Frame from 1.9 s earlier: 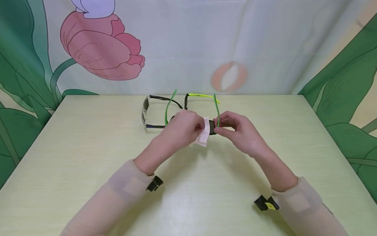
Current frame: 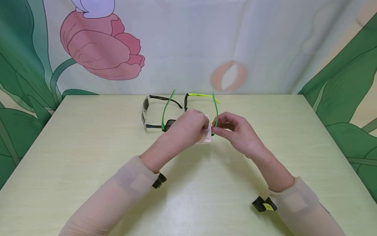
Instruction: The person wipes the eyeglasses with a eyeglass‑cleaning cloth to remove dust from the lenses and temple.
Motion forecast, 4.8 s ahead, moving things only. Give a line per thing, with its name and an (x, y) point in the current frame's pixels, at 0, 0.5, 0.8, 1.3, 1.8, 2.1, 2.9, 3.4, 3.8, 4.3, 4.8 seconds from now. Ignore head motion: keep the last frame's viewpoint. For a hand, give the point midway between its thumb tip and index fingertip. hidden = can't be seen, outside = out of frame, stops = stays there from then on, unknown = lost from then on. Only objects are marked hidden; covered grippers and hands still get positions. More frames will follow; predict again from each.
sunglasses with green temples: (190, 127) (190, 128) (190, 128) (193, 128) (195, 129) (197, 129) (195, 132) stops
pale pink cleaning cloth: (207, 132) (203, 133) (206, 132) (206, 132) (200, 127) (192, 126) (188, 136) (189, 136) (189, 141) (186, 142) (189, 138)
left hand: (197, 129) (193, 130) (198, 130) (199, 129) (194, 124) (187, 124) (179, 135) (180, 140) (181, 136) (179, 139) (178, 134)

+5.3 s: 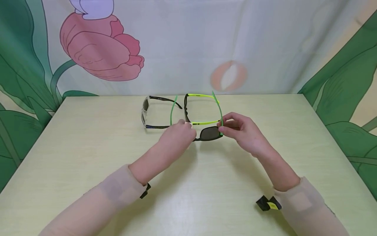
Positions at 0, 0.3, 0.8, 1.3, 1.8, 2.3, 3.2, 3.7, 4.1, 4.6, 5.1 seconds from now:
sunglasses with green temples: (197, 134) (201, 132) (206, 133) (211, 134) (214, 135) (217, 137) (219, 128) stops
pale pink cleaning cloth: (190, 129) (193, 126) (197, 128) (199, 136) (201, 138) (204, 142) (211, 153) stops
left hand: (182, 137) (184, 135) (186, 135) (185, 143) (189, 144) (192, 145) (197, 145) (195, 146) (199, 149) (200, 149) (197, 146)
right hand: (212, 127) (215, 123) (218, 119) (220, 118) (221, 117) (221, 116) (218, 111) (210, 119) (209, 121) stops

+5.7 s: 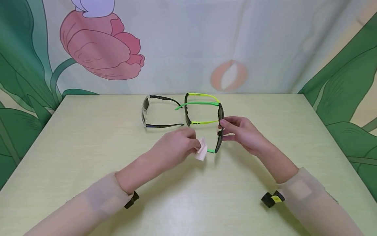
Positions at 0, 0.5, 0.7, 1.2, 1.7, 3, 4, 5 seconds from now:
sunglasses with green temples: (219, 128) (224, 127) (227, 127) (222, 127) (220, 125) (219, 125) (222, 127) (229, 131)
pale pink cleaning cloth: (201, 149) (191, 141) (187, 134) (203, 146) (207, 150) (201, 148) (195, 147) (179, 123)
left hand: (192, 148) (182, 141) (178, 136) (191, 142) (197, 145) (192, 142) (186, 142) (171, 122)
right hand: (212, 122) (217, 121) (219, 121) (215, 121) (213, 119) (213, 118) (215, 120) (220, 124)

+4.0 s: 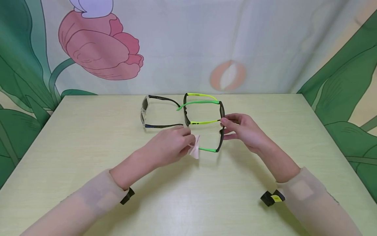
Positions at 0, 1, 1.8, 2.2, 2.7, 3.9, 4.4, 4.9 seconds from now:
sunglasses with green temples: (221, 127) (228, 131) (218, 139) (214, 141) (209, 142) (209, 143) (214, 140) (220, 135)
pale pink cleaning cloth: (194, 147) (178, 124) (188, 121) (192, 121) (198, 119) (197, 120) (189, 118) (184, 118)
left hand: (185, 143) (170, 122) (179, 121) (183, 121) (188, 118) (188, 119) (181, 118) (175, 117)
right hand: (214, 120) (219, 124) (209, 130) (206, 133) (201, 132) (203, 134) (208, 131) (213, 127)

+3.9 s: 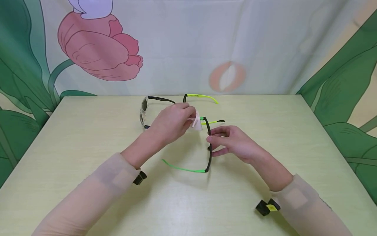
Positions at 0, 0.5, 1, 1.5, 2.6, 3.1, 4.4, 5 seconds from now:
sunglasses with green temples: (209, 144) (214, 141) (220, 135) (220, 137) (206, 141) (210, 139) (237, 123) (247, 121)
pale pink cleaning cloth: (197, 121) (189, 119) (184, 118) (182, 117) (199, 120) (196, 118) (173, 122) (171, 129)
left hand: (187, 120) (180, 119) (174, 118) (174, 113) (191, 116) (188, 115) (167, 119) (166, 125)
right hand: (203, 135) (207, 132) (213, 128) (213, 129) (200, 131) (203, 130) (227, 119) (236, 117)

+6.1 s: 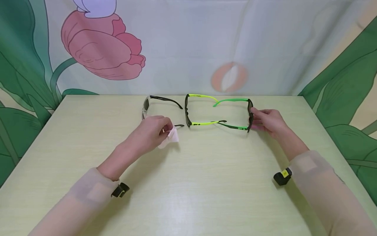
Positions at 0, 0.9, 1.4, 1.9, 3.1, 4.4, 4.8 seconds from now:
pale pink cleaning cloth: (171, 136) (174, 138) (176, 141) (180, 146) (182, 144) (191, 112) (189, 112)
sunglasses with yellow temples: (190, 110) (190, 110) (190, 110) (190, 110) (191, 107) (195, 104) (196, 108)
left hand: (167, 130) (170, 132) (173, 134) (176, 138) (178, 136) (183, 111) (183, 112)
right hand: (241, 111) (231, 109) (202, 125) (195, 124) (198, 118) (206, 112) (205, 114)

